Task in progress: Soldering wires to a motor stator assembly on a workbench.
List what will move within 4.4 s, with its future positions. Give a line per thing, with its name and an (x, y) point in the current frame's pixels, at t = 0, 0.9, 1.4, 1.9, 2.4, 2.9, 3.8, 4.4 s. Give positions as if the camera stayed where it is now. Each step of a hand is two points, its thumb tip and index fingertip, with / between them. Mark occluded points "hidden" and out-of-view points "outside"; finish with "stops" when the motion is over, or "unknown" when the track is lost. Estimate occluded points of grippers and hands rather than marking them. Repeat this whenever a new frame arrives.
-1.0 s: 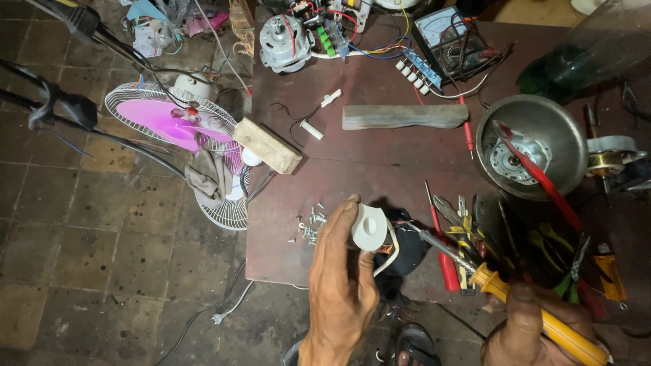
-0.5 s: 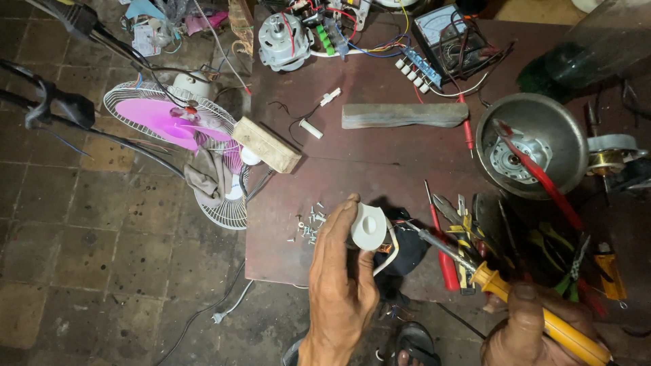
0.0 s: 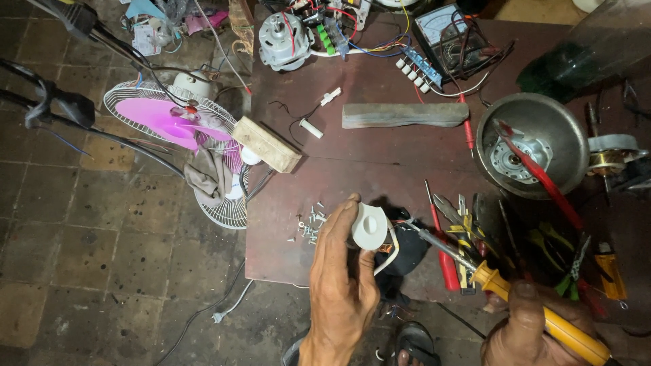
white solder wire spool: (370, 227) (369, 228) (342, 222) (339, 222) (341, 223) (336, 222) (331, 221) (329, 220)
yellow-handled soldering iron: (495, 285) (496, 283) (496, 282) (496, 281) (496, 282) (496, 287) (499, 288) (514, 284)
left hand: (365, 245)/(350, 205) (365, 246)/(350, 206) (342, 242)/(322, 203) (340, 240)/(320, 203) (341, 240)/(321, 203) (336, 243)/(316, 204) (332, 238)/(310, 202) (330, 239)/(308, 202)
right hand: (528, 286)/(506, 299) (537, 275)/(501, 300) (533, 284)/(540, 288) (526, 278)/(503, 297) (529, 275)/(515, 287) (524, 289)/(591, 288) (515, 293)/(533, 293) (538, 280)/(549, 263)

